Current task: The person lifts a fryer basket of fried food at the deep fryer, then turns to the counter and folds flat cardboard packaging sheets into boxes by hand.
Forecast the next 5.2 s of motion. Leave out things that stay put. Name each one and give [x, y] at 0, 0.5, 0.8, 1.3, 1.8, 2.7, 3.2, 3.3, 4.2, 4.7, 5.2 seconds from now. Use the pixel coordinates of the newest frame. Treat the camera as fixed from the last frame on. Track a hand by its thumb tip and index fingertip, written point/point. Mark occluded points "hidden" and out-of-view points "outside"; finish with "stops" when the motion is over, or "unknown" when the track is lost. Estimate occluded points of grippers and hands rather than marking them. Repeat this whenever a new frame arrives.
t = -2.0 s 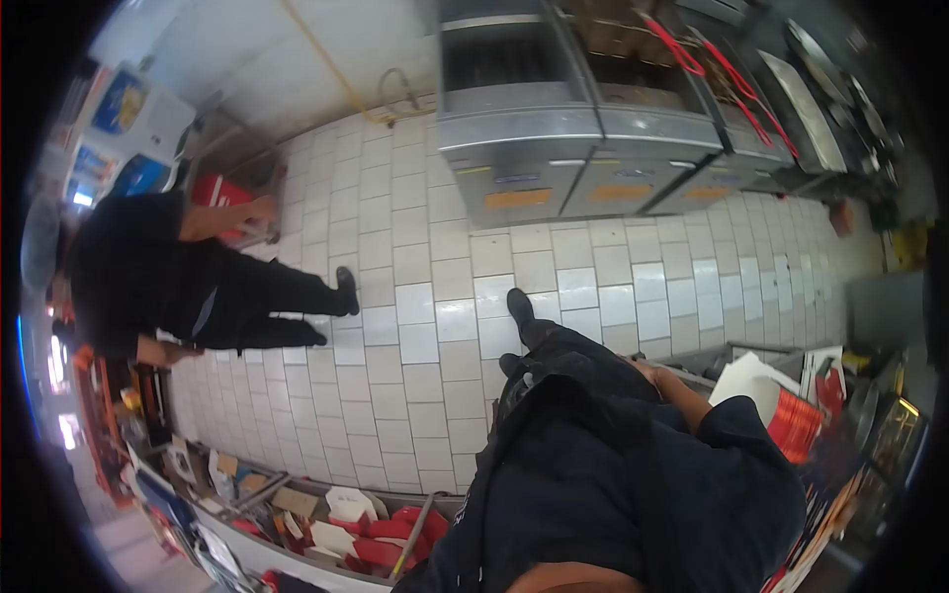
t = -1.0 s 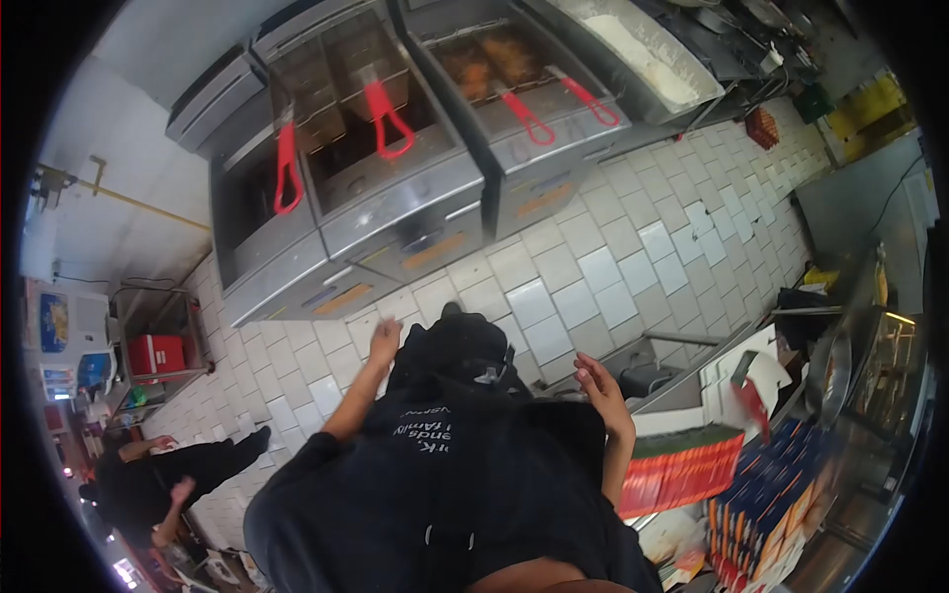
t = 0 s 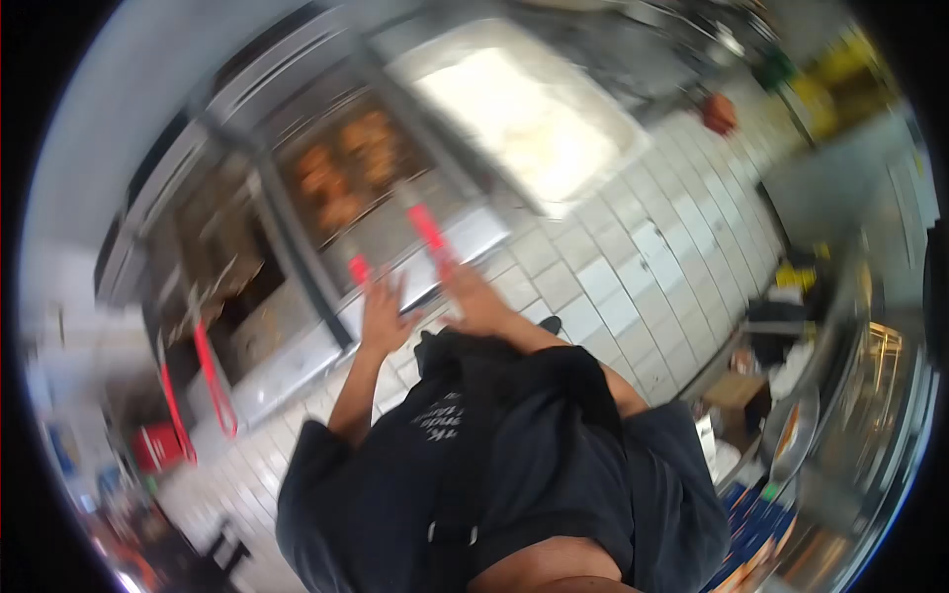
red-handled fryer basket of fried chicken: [372, 145] [372, 145] [372, 145] [372, 145] [372, 145] [375, 139] [358, 121] [351, 109] [361, 99] stops
red-handled fryer basket of fried chicken: [323, 185] [323, 185] [323, 185] [323, 185] [323, 185] [323, 185] [323, 185] [323, 185] [320, 187] [281, 186] [226, 164]
left hand: [422, 311]/[402, 273] [655, 280]/[649, 267] [686, 255]/[667, 259] [786, 229]/[780, 226] [640, 167]/[633, 162] [431, 186]/[432, 193] [441, 185]/[435, 187] [440, 178]/[433, 182] [338, 272]/[338, 268] [352, 249]/[350, 239] [318, 250]/[317, 234]
right hand: [441, 317]/[437, 275] [666, 302]/[657, 288] [719, 321]/[706, 312] [739, 315]/[723, 315] [726, 277]/[715, 278] [450, 230]/[446, 223] [460, 283]/[450, 220] [456, 277]/[448, 210] [370, 289]/[367, 305] [337, 312]/[337, 293] [304, 325]/[308, 287]

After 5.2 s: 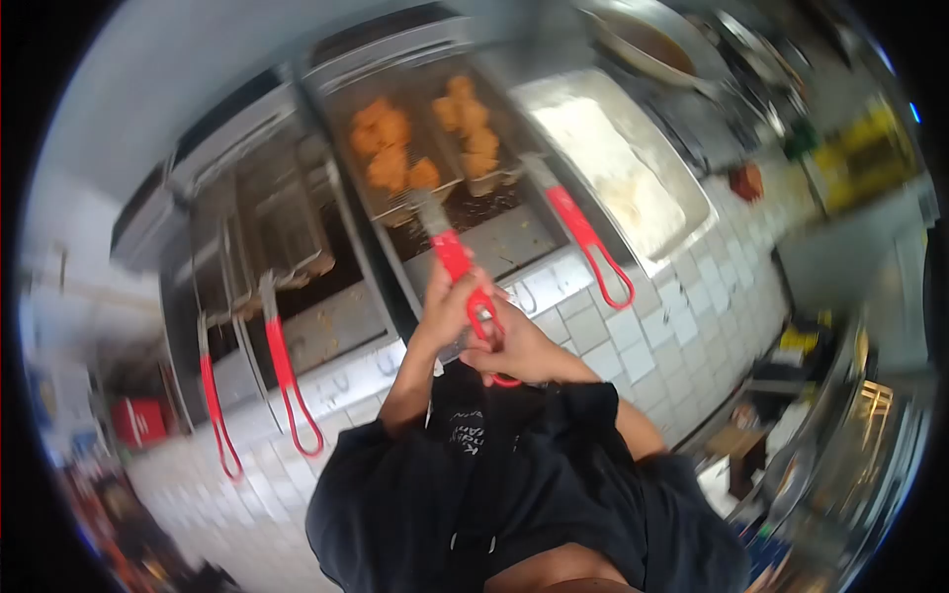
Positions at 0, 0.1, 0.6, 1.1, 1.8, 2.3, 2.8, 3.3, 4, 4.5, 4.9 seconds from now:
red-handled fryer basket of fried chicken: [390, 147] [426, 150] [585, 247] hidden hidden hidden hidden hidden hidden hidden hidden
red and green cardboard box with white inside: hidden hidden [704, 523] [704, 523] [736, 522] [741, 506] [732, 508] [718, 510] [743, 526] [740, 518] [712, 551]
left hand: [475, 272]/[469, 253] [469, 258]/[462, 241] [576, 307]/[559, 315] [894, 389]/[910, 388] unknown
right hand: [464, 349]/[467, 308] [457, 339]/[462, 314] [577, 358]/[553, 357] [725, 479]/[738, 488] [739, 510]/[739, 514] [726, 519]/[721, 518] [771, 501]/[762, 511] [748, 497]/[742, 502] [748, 524]/[740, 522] [756, 494]/[751, 502] [720, 545]/[714, 535]

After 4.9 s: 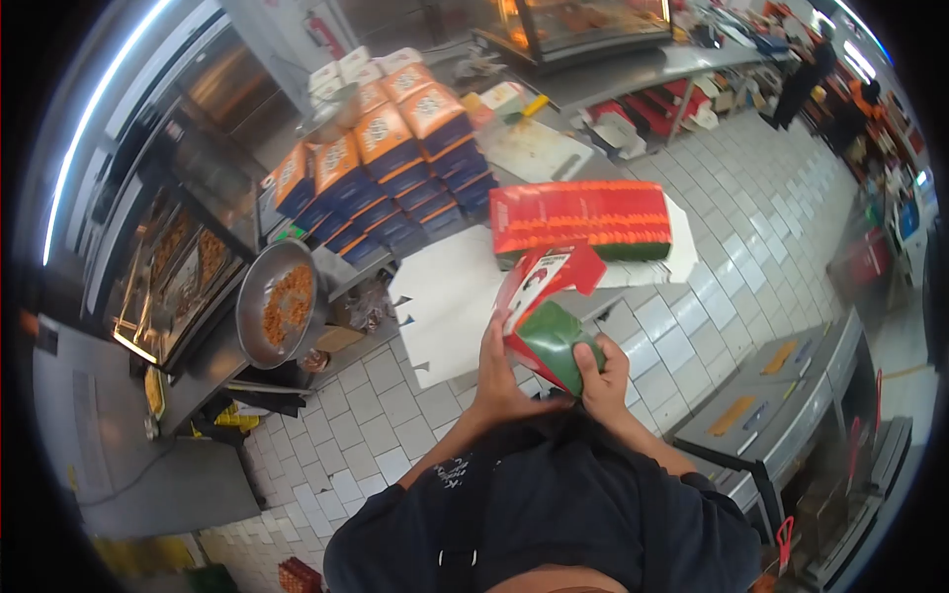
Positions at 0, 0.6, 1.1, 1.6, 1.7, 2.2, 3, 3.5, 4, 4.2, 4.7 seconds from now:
red and green cardboard box with white inside: [547, 319] [678, 291] [697, 233] [678, 170] [681, 166] [675, 194] hidden hidden hidden hidden hidden
left hand: [566, 382]/[503, 316] [609, 290]/[617, 269] [652, 231]/[652, 227] [639, 168]/[642, 169] [643, 158]/[646, 162] [660, 175]/[651, 166] [656, 176]/[649, 170] [633, 149]/[617, 135] [529, 215]/[490, 218] [514, 219]/[482, 229] [515, 273]/[479, 260]
right hand: [572, 352]/[575, 367] [679, 373]/[678, 355] [703, 298]/[702, 280] [699, 236]/[695, 227] [700, 223]/[696, 218] [676, 243]/[667, 238] [662, 187]/[661, 178] [677, 174]/[665, 174] [636, 164]/[626, 161] [679, 171]/[651, 172] [660, 200]/[651, 194]

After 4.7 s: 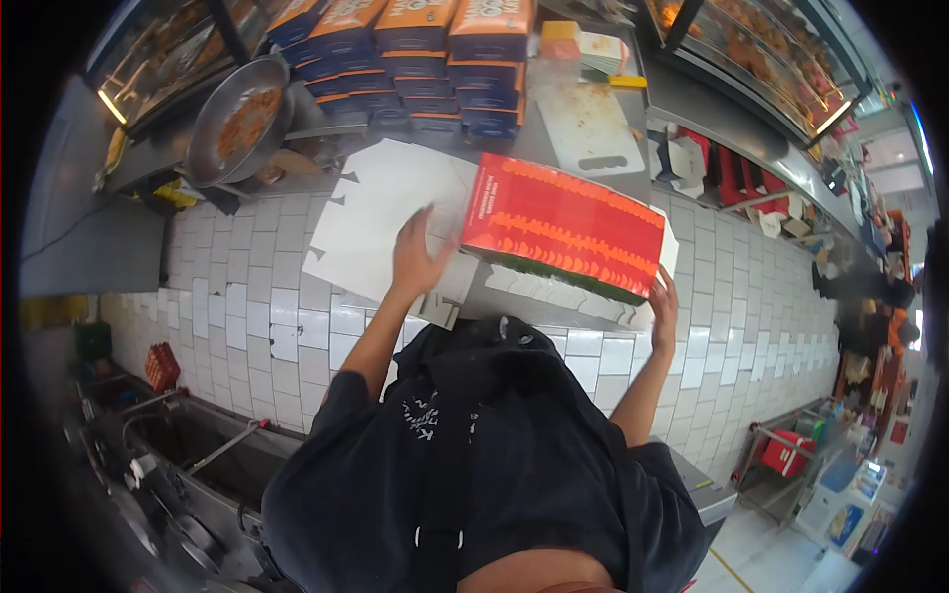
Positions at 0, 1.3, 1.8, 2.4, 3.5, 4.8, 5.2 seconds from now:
red and green cardboard box with white inside: [383, 222] [410, 236] [398, 227] [368, 209] [404, 211] [461, 257] [460, 234]
stack of nested red and green boxes: [564, 230] [575, 206] stops
left hand: [453, 240]/[427, 202] [420, 249]/[427, 254] [396, 248]/[390, 256] [357, 237]/[359, 221] [426, 244]/[428, 219] [449, 295]/[394, 191] [450, 262]/[390, 169]
right hand: [658, 287]/[657, 267] [531, 237]/[561, 192] [531, 243]/[566, 196] [419, 304]/[389, 271] [423, 277]/[434, 206] [489, 266]/[501, 231] [478, 285]/[470, 247]

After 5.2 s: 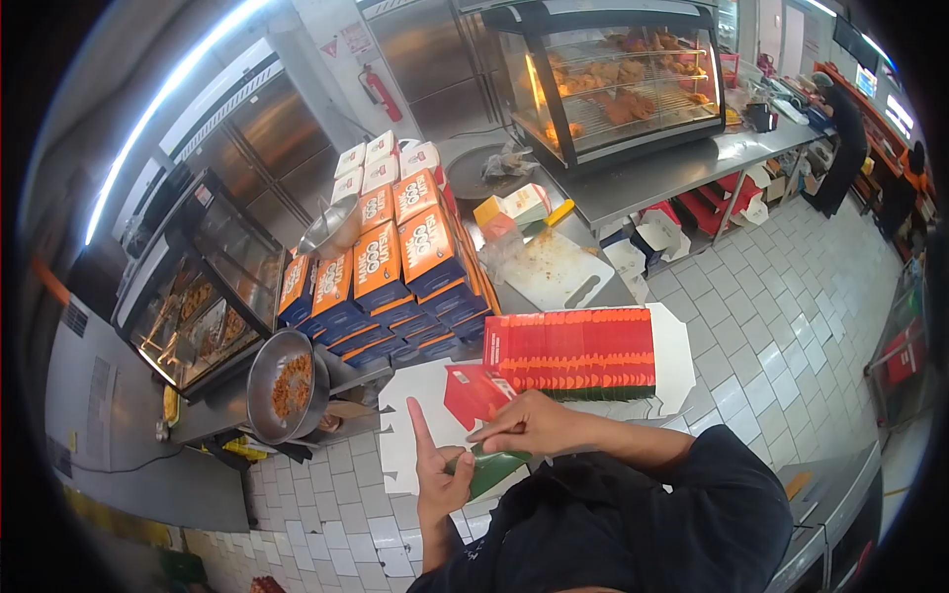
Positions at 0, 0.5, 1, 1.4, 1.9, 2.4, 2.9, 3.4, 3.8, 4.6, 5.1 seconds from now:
red and green cardboard box with white inside: [483, 427] [489, 392] [482, 416] [525, 476] [525, 466] [503, 471] [520, 482] [518, 466] [478, 454] [485, 417] [458, 405]
left hand: [464, 452]/[401, 409] [505, 468]/[487, 432] [442, 479]/[425, 447] [518, 524]/[511, 516] [511, 487]/[519, 493] [495, 473]/[504, 479] [509, 494]/[516, 502] [487, 469]/[490, 470] [462, 472]/[445, 452] [543, 463]/[444, 413] [422, 441]/[426, 416]
right hand: [488, 459]/[474, 437] [495, 465]/[496, 450] [533, 380]/[524, 388] [524, 510]/[515, 488] [517, 455]/[519, 442] [509, 457]/[509, 440] [520, 466]/[501, 436] [522, 470]/[523, 459] [508, 468]/[519, 461] [512, 426]/[515, 429] [530, 466]/[516, 446]

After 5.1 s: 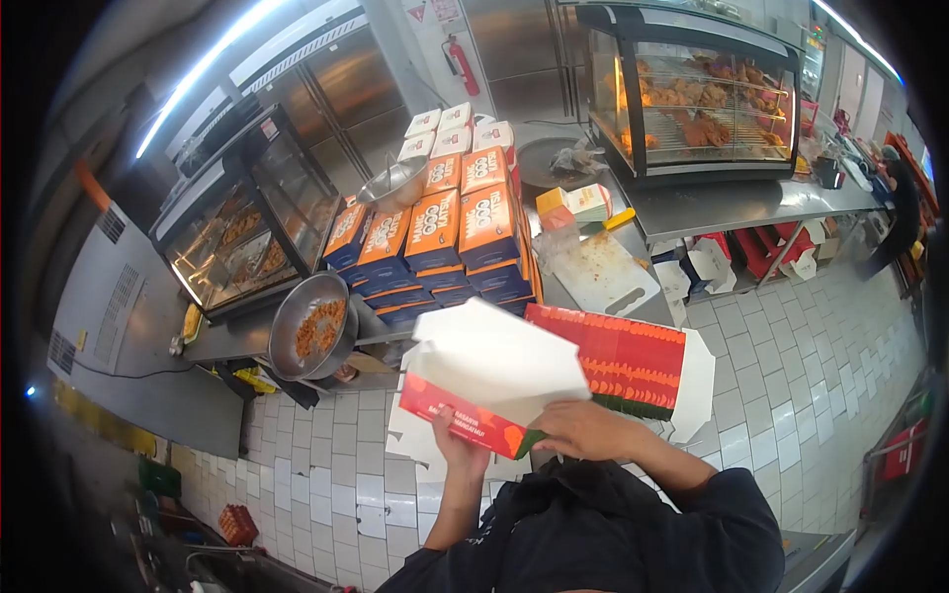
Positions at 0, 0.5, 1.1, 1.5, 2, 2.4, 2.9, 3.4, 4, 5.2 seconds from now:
red and green cardboard box with white inside: [486, 381] [507, 387] [541, 374] [564, 356] [584, 384] [589, 405] [575, 395] [550, 366] [690, 347] [683, 363]
left hand: [441, 408]/[451, 385] [452, 397]/[464, 377] [472, 376]/[490, 353] [592, 392]/[517, 346] [606, 416]/[525, 374] [558, 410]/[549, 377] [567, 430]/[556, 364] [575, 411]/[506, 365] [626, 320]/[643, 315] [681, 356]/[679, 324]
right hand: [541, 457]/[531, 434] [531, 444]/[510, 418] [559, 443]/[550, 410] [649, 406]/[636, 364] [624, 398]/[608, 386] [618, 405]/[620, 410] [587, 413]/[596, 412] [586, 391]/[584, 379] [688, 415]/[687, 406] [681, 348]/[690, 331]

